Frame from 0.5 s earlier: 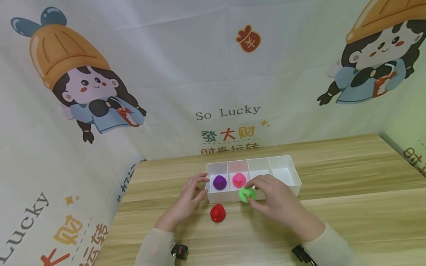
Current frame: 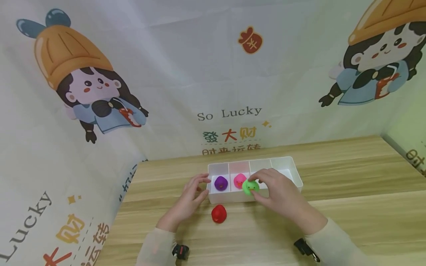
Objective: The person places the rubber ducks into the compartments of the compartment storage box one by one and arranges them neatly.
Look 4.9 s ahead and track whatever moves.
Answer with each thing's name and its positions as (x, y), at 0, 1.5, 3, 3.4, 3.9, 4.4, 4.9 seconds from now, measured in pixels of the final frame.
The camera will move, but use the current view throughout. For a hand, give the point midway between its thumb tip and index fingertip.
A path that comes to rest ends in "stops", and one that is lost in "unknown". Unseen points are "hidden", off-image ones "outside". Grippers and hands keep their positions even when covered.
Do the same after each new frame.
green rubber duck: (250, 188) (262, 178) stops
right hand: (242, 183) (252, 174) (252, 176) (250, 176) (247, 178) (242, 180) (240, 184)

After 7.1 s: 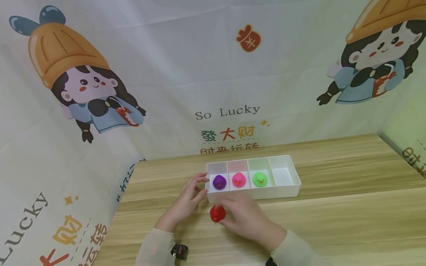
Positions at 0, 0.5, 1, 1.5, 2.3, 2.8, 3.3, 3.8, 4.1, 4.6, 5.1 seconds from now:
red rubber duck: (218, 213) (218, 214) (217, 214) (217, 213) (222, 213) (226, 210) (230, 206) (233, 203) (236, 200) (242, 196) (248, 191)
right hand: (213, 208) (212, 209) (210, 209) (210, 209) (215, 208) (219, 206) (222, 202) (226, 200) (229, 198) (235, 195) (240, 189)

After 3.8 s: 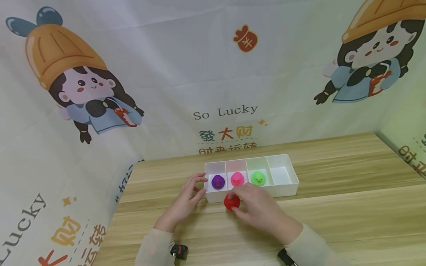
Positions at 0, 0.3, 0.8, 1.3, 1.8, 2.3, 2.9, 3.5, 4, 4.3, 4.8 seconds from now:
red rubber duck: (232, 202) (234, 199) (240, 195) (246, 190) (252, 187) (260, 181) (271, 176) (279, 171) (281, 171) stops
right hand: (225, 199) (227, 197) (233, 194) (239, 188) (245, 184) (252, 180) (262, 176) (270, 170) stops

